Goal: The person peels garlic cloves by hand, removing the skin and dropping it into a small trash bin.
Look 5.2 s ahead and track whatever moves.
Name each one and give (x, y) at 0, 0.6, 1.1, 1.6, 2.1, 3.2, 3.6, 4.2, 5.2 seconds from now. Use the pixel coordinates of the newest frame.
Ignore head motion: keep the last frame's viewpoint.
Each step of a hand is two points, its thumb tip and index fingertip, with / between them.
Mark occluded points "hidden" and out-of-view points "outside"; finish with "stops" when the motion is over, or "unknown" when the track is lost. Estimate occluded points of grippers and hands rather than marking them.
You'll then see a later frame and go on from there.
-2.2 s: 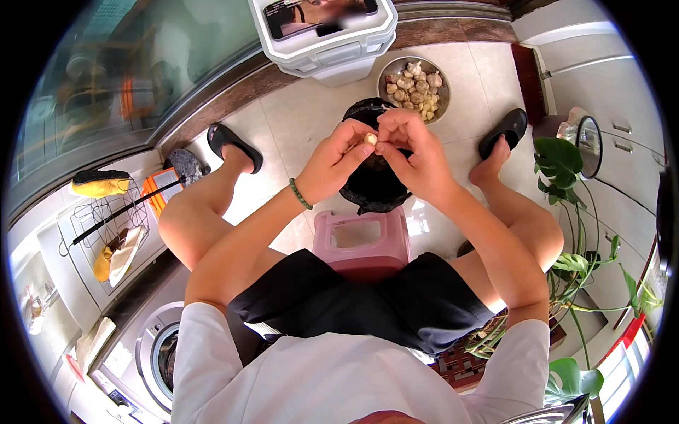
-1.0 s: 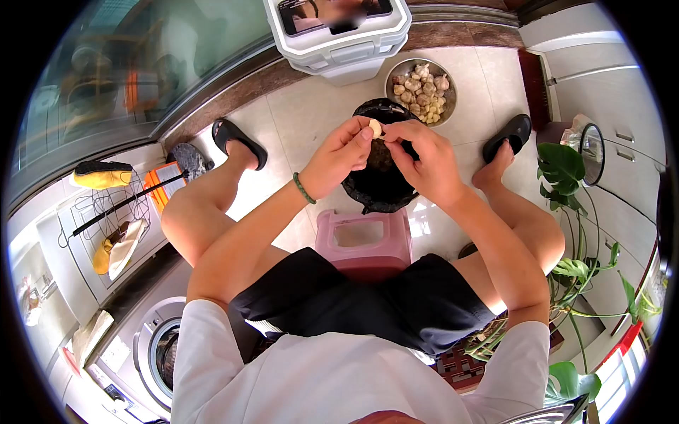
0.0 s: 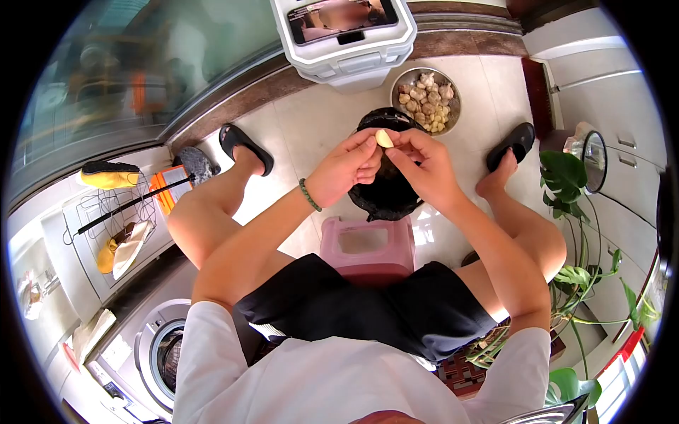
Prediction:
large garlic clove: (384, 139) (384, 143) (390, 156) (379, 142) (386, 153) (380, 158) stops
left hand: (374, 136)/(397, 138) (374, 147)/(382, 135) (382, 160)/(383, 160) (369, 136)/(380, 155) (383, 159)/(384, 158) (378, 159)/(383, 155) (378, 153)/(385, 160) (375, 151)/(381, 165) (374, 150)/(382, 173)
right hand: (390, 153)/(391, 147) (394, 152)/(391, 151) (405, 156)/(404, 164) (400, 158)/(398, 152) (401, 158)/(399, 132) (390, 169)/(379, 146) (392, 167)/(378, 145) (392, 169)/(373, 148) (394, 170)/(378, 142)

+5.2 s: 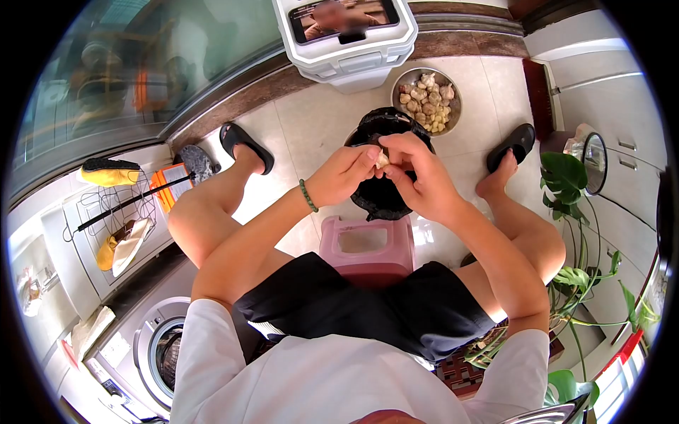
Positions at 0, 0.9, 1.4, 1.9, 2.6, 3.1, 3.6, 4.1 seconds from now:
left hand: (374, 149)/(382, 172) (376, 151)/(383, 174) (377, 147)/(380, 160) (380, 154)/(382, 155) (379, 154)/(385, 153) (377, 152)/(381, 158) (378, 150)/(384, 154) (378, 153)/(380, 159)
right hand: (394, 170)/(378, 142) (398, 171)/(374, 142) (394, 162)/(396, 134) (392, 162)/(383, 144) (391, 163)/(375, 144) (395, 164)/(375, 145) (394, 164)/(373, 142) (394, 166)/(372, 139)

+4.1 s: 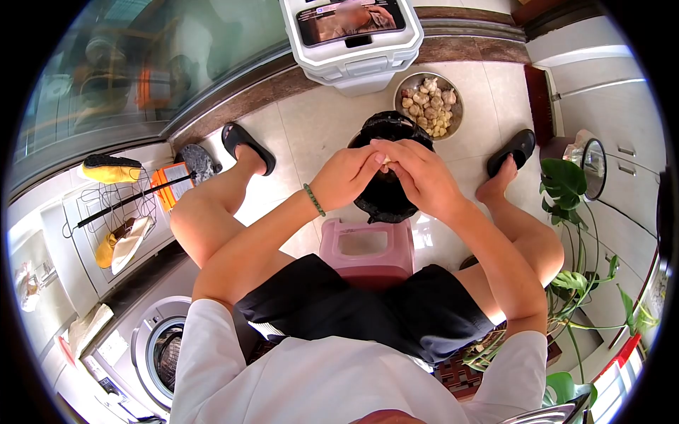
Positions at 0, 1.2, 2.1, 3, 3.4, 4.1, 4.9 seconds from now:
large garlic clove: (385, 160) (388, 148) (385, 145) (371, 400) (374, 406) (367, 404) (368, 402)
left hand: (383, 156)/(384, 162) (383, 150)/(386, 155) (379, 150)/(392, 145) (353, 413)/(386, 382) (354, 422)/(390, 393) (344, 420)/(382, 388) (347, 415)/(380, 385)
right hand: (398, 169)/(378, 142) (394, 159)/(398, 149) (411, 145)/(411, 139) (407, 168)/(406, 167) (409, 170)/(409, 170) (402, 175)/(404, 175) (396, 176)/(398, 175)

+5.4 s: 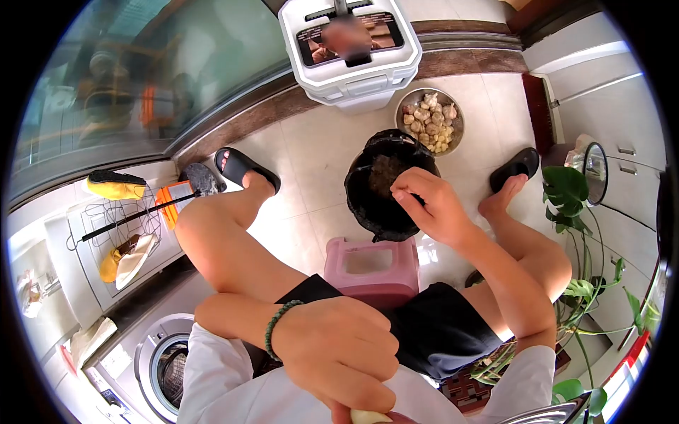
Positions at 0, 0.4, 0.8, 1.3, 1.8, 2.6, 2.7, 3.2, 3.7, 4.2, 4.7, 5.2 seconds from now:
large garlic clove: (369, 418) (375, 411) (391, 400) (384, 367) (380, 160) (396, 164) (399, 156) hidden hidden hidden hidden (410, 189)
left hand: outside/(384, 398) outside/(385, 407) (357, 407)/(392, 398) (355, 334)/(386, 380) (364, 157)/(380, 181) (390, 174)/(384, 163) (393, 173)/(389, 164) (335, 125)/(347, 123) (309, 139)/(325, 146) (297, 139)/(314, 154) (317, 145)/(328, 156) (352, 357)/(395, 347)
right hand: (398, 196)/(400, 195) (399, 196)/(401, 195) (398, 197)/(399, 197) (396, 191)/(397, 190) (408, 183)/(408, 181) (436, 150)/(421, 147) (420, 160)/(405, 159) (429, 160)/(422, 159) (377, 160)/(384, 151) (379, 152)/(382, 150) (384, 153)/(392, 157) (399, 196)/(403, 192)

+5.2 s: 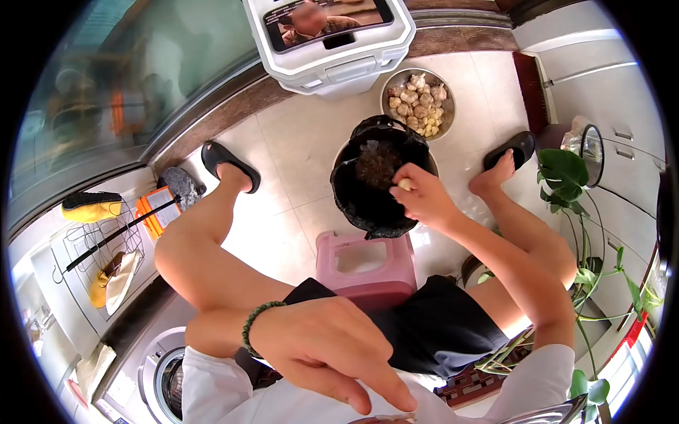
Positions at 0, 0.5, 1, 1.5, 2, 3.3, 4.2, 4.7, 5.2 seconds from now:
large garlic clove: (405, 184) (447, 171) hidden hidden hidden hidden hidden hidden hidden
small garlic clove: hidden hidden hidden (371, 184) hidden hidden (377, 171) (383, 177) (383, 171)
left hand: (362, 420)/(409, 404) (391, 237)/(384, 232) (381, 197)/(377, 192) (358, 154)/(393, 164) (362, 148)/(400, 166) (387, 198)/(389, 199) (374, 177)/(379, 170) (381, 186)/(382, 176) (377, 180)/(382, 166)
right hand: (393, 193)/(397, 188) (437, 175)/(438, 168) (459, 141)/(453, 138) (416, 166)/(413, 150) (389, 188)/(390, 180) (389, 184)/(406, 192) (395, 169)/(402, 177) (399, 177)/(397, 171) (396, 177)/(395, 175)

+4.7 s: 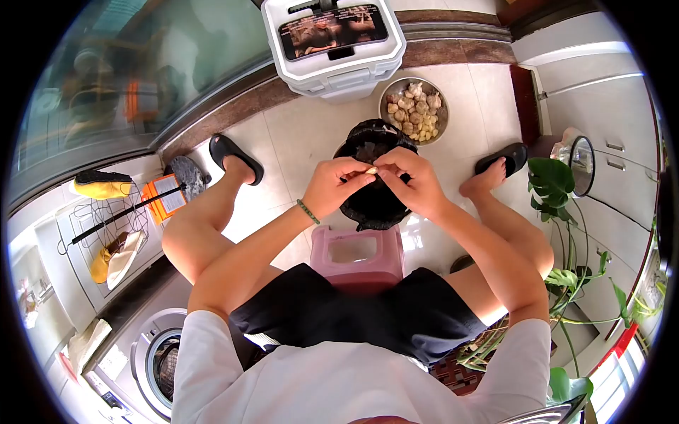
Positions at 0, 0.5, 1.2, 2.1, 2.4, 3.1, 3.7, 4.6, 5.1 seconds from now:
small garlic clove: (371, 171) (372, 165) hidden (384, 422) (419, 327) (362, 135) (393, 134) (369, 174) (369, 182)
left hand: (370, 179)/(371, 170) (366, 172)/(371, 161) (357, 420)/outside (368, 415)/(388, 413) (405, 324)/(418, 312) (357, 142)/(362, 133) (387, 142)/(393, 133) (366, 178)/(361, 174) (365, 188)/(362, 183)
right hand: (385, 170)/(383, 165) (382, 170)/(381, 169) (375, 176)/(378, 177) (387, 177)/(389, 177) (397, 172)/(399, 172) (426, 135)/(422, 134) (425, 147)/(424, 146) (358, 377)/(342, 412) outside

